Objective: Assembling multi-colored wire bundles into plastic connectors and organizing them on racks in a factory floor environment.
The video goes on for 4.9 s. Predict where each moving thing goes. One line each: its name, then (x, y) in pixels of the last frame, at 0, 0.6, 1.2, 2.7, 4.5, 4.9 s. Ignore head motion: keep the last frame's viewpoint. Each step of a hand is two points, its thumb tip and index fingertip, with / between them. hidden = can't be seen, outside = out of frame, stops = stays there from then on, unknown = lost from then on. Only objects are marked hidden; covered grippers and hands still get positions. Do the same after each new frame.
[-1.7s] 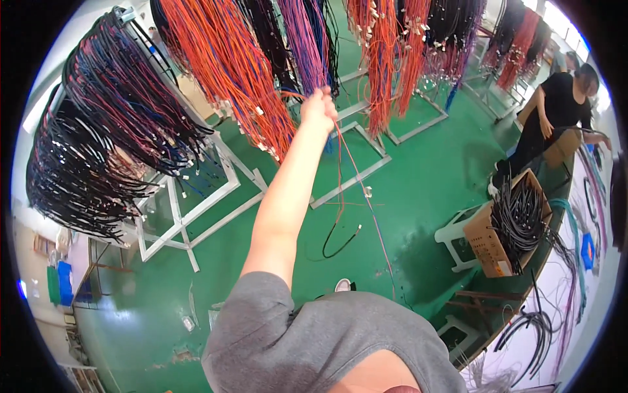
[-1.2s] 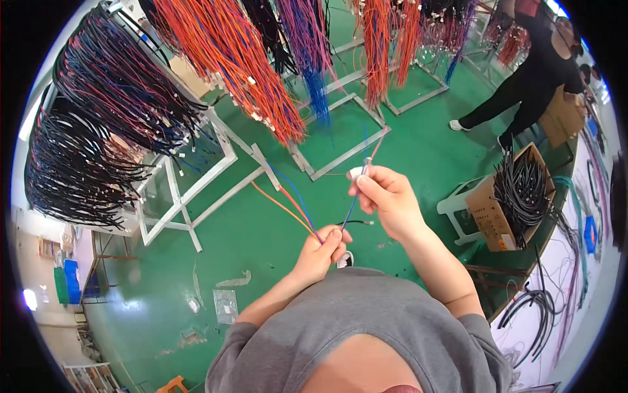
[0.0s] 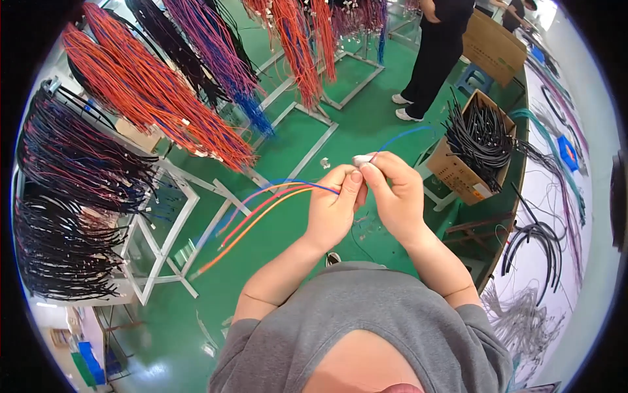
multi-colored wire bundle: (336, 193) (346, 199) (322, 244) (334, 200) (397, 188) (396, 190)
left hand: (354, 175)/(366, 183) (359, 183)/(368, 197) (316, 235)/(321, 245) (348, 184)/(365, 173) (389, 197)/(399, 202) (386, 201)/(395, 206)
right hand: (367, 168)/(362, 167) (407, 141)/(397, 150) (485, 110)/(475, 113) (374, 164)/(369, 152) (420, 163)/(430, 132) (424, 160)/(429, 124)

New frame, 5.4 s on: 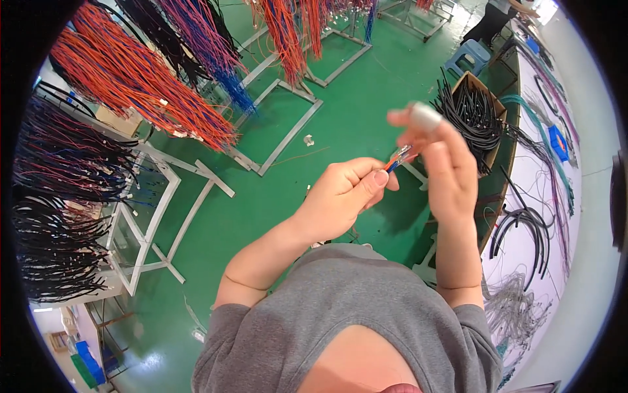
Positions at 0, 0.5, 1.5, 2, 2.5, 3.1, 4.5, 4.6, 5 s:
multi-colored wire bundle: (391, 165) (403, 222) (478, 249) (485, 269) (492, 205) (512, 234) (497, 209) (496, 213) (493, 260)
thin grey wire: hidden hidden (503, 282) (506, 275) (478, 264) (496, 257) hidden hidden hidden
thin teal wire: hidden hidden hidden hidden hidden hidden (444, 345) (444, 345) (485, 348)
left hand: (385, 173)/(394, 188) (419, 190)/(427, 200) (482, 239)/(481, 248) (487, 265)/(485, 275) (496, 203)/(496, 210) (513, 232)/(510, 246) (515, 184)/(514, 193) (513, 193)/(512, 201) (505, 249)/(498, 258)
right hand: (431, 143)/(412, 115) (428, 187)/(421, 162) (506, 286)/(505, 284) (514, 275)/(512, 272) (471, 311)/(467, 311) (481, 268)/(487, 263) (444, 343)/(440, 348) (446, 344)/(441, 348) (485, 351)/(483, 349)

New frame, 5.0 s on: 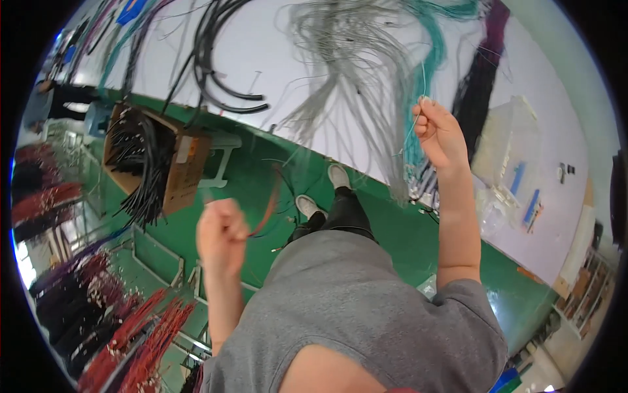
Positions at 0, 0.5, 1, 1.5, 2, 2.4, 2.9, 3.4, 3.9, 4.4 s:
multi-colored wire bundle: (235, 228) (257, 179) (239, 176) (218, 173) (203, 172) (216, 223) (164, 241) (294, 184) (451, 179) (461, 194)
thin teal wire: (421, 103) (322, 152) (299, 157) (314, 141) (303, 141) (333, 151) hidden hidden hidden hidden
black and purple wire: hidden hidden hidden hidden hidden hidden (440, 137) (464, 174) (395, 298) (415, 276)
left hand: (211, 205)/(231, 209) (260, 179)/(285, 169) (242, 179)/(264, 184) (220, 172)/(244, 166) (208, 173)/(230, 169) (168, 213)/(178, 228) (119, 238)/(132, 246) (308, 183)/(320, 191) (457, 185)/(457, 193) (468, 188)/(471, 194)
right hand: (427, 104)/(423, 106) (309, 163)/(308, 157) (324, 130)/(323, 129) (372, 86)/(364, 86) (372, 96)/(363, 96) (390, 73)/(386, 67) (439, 140)/(444, 141) (466, 178)/(464, 188) (375, 350)/(375, 350) (392, 348)/(392, 349)

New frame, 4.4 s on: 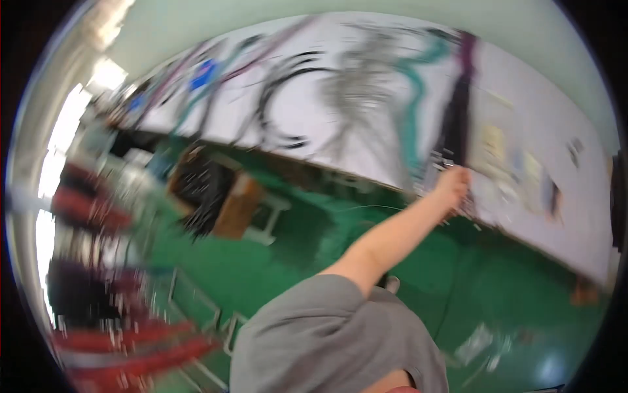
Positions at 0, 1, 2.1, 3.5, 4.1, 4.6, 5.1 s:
multi-colored wire bundle: (456, 177) (259, 287) (244, 229) (165, 301) (157, 221) (159, 207) (154, 206)
black and purple wire: (446, 290) (320, 226) hidden hidden hidden hidden hidden
black sleeve tube: hidden hidden hidden hidden hidden (215, 184) (224, 193)
left hand: (460, 170)/(464, 174) (259, 277)/(272, 272) (224, 219)/(246, 233) (174, 288)/(180, 289) (159, 223)/(164, 219) (155, 208)/(163, 206) (151, 207)/(159, 203)
right hand: (430, 377)/(430, 379) (360, 85)/(362, 94) (283, 252)/(279, 221) (156, 306)/(143, 297) (149, 218)/(146, 226) (210, 185)/(216, 186) (223, 194)/(225, 191)

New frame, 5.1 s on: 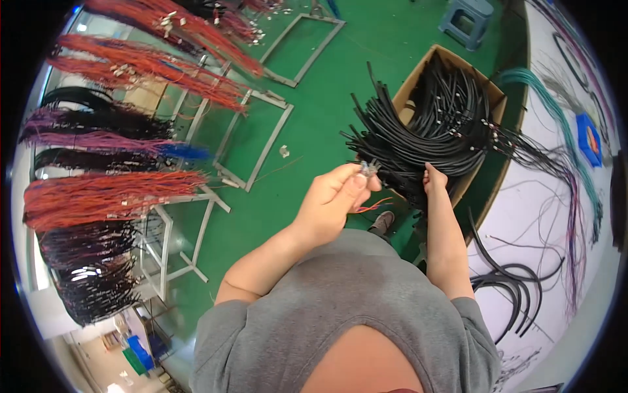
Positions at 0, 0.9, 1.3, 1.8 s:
multi-colored wire bundle: (367, 177) (392, 184) (393, 199) (359, 178)
black sleeve tube: (427, 167) (447, 184) (453, 196) (465, 191)
left hand: (361, 174)/(373, 187) (389, 183)/(390, 198) (391, 202)/(394, 203) (358, 174)/(360, 187)
right hand: (426, 163)/(428, 169) (431, 176)/(427, 176) (439, 191)/(429, 191) (444, 181)/(438, 180)

